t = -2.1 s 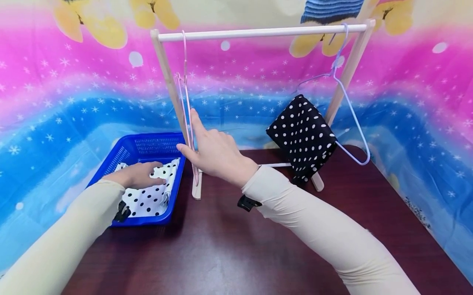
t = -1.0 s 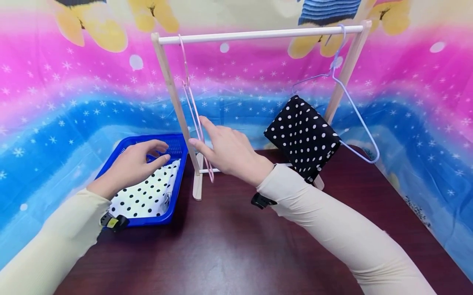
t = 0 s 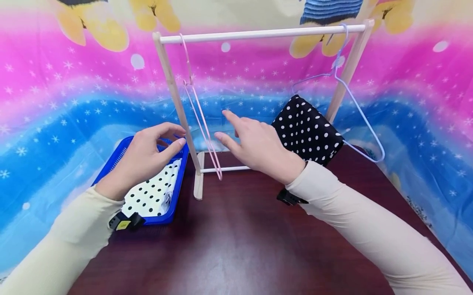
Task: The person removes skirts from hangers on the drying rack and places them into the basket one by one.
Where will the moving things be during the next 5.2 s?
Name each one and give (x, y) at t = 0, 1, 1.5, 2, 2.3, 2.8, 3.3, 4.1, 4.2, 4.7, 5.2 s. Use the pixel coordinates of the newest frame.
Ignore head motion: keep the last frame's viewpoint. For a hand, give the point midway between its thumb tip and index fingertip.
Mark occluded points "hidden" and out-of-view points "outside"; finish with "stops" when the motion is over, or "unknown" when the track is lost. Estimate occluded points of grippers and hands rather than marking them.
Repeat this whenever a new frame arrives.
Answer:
black polka-dot skirt: (307, 132) (307, 132) (307, 132) (307, 132) (306, 139) (314, 140) (314, 141) (306, 137) (303, 137) (301, 135) (296, 133)
light blue wire hanger: (338, 88) (338, 88) (338, 88) (338, 88) (337, 84) (338, 88) (337, 89) (333, 88) (331, 89) (328, 88) (324, 88)
left hand: (188, 137) (226, 140) (242, 146) (253, 149) (261, 150) (270, 155) (276, 159) (288, 167) (287, 169) (287, 174) (283, 177)
right hand: (221, 123) (257, 122) (283, 116) (325, 104) (341, 102) (369, 96) (385, 95) (368, 96) (366, 98) (358, 102) (352, 103)

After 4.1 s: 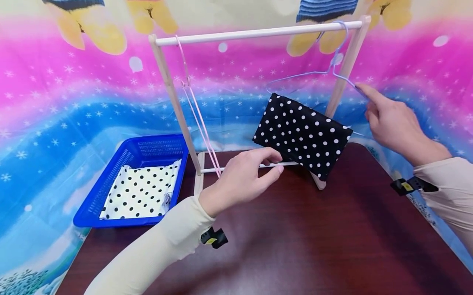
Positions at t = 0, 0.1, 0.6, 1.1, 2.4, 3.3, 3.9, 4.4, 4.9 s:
black polka-dot skirt: (303, 135) (300, 135) (297, 134) (293, 132) (278, 131) (266, 131) (259, 131) (256, 132) (252, 133)
light blue wire hanger: (329, 86) (327, 86) (323, 86) (320, 85) (304, 86) (291, 87) (282, 88) (278, 88) (273, 89)
left hand: (285, 165) (285, 167) (285, 173) (281, 175) (270, 174) (262, 172) (260, 172) (259, 172) (256, 171)
right hand: (366, 93) (363, 95) (355, 99) (349, 100) (331, 102) (317, 103) (307, 104) (302, 104) (297, 105)

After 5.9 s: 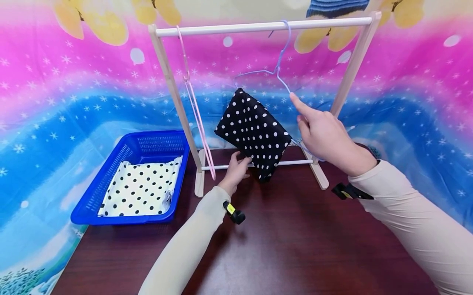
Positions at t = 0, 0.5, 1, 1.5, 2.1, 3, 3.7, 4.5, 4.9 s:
black polka-dot skirt: (253, 132) (253, 131) (251, 132) (248, 132) (247, 135) (246, 141) stops
light blue wire hanger: (273, 86) (273, 86) (274, 86) (275, 85) (280, 85) (281, 87) (283, 88) (284, 88) (287, 87)
left hand: (247, 154) (248, 153) (246, 152) (239, 145) (236, 151) (239, 159) (236, 162) (231, 163) (230, 164)
right hand: (295, 104) (294, 105) (297, 105) (298, 105) (305, 106) (309, 104) (314, 102) (317, 101) (321, 100)

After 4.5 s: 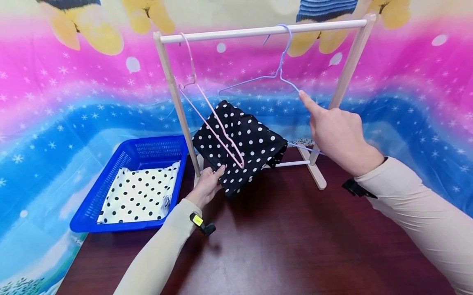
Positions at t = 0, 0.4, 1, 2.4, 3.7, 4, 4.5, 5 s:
black polka-dot skirt: (239, 146) (240, 146) (242, 149) (250, 158) (249, 161) (251, 164) (255, 168) (254, 167)
light blue wire hanger: (276, 90) (278, 90) (283, 90) (284, 91) (287, 92) stops
left hand: (228, 166) (227, 166) (229, 169) (240, 182) (234, 189) (238, 193) (242, 199) (238, 199)
right hand: (308, 102) (312, 101) (318, 99) (319, 96) (326, 96) stops

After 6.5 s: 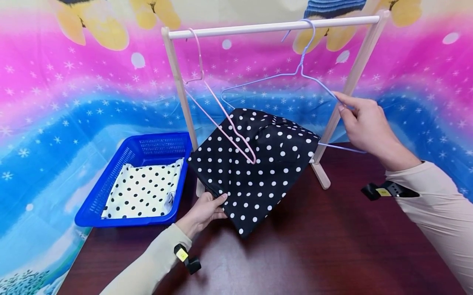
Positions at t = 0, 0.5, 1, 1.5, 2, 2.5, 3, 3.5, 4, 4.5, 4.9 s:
left hand: (230, 197) (228, 198) (230, 200) (233, 202) (234, 204) (235, 205) (234, 205) (234, 204) (232, 204) (230, 203) (227, 200)
right hand: (338, 98) (339, 100) (335, 102) (333, 103) (334, 103) (330, 104) (331, 104) (335, 104) stops

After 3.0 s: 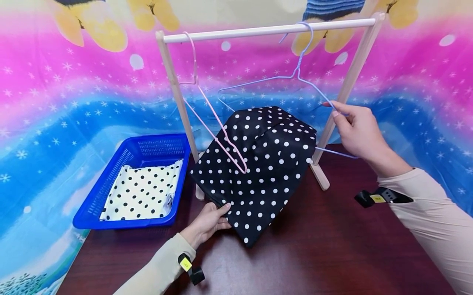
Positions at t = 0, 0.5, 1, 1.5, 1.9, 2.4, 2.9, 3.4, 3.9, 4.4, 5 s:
light blue wire hanger: (294, 93) (297, 92) (301, 91) (301, 91) (301, 92) (304, 91) (305, 91) (303, 93) (302, 94) (303, 94) (307, 92)
left hand: (234, 206) (233, 205) (232, 205) (230, 204) (226, 202) (224, 200) (223, 199) (224, 197) (220, 188) (216, 179) (213, 182)
right hand: (330, 106) (334, 105) (337, 106) (338, 106) (337, 107) (340, 107) (342, 107) (338, 111) (335, 113) (335, 114) (340, 110)

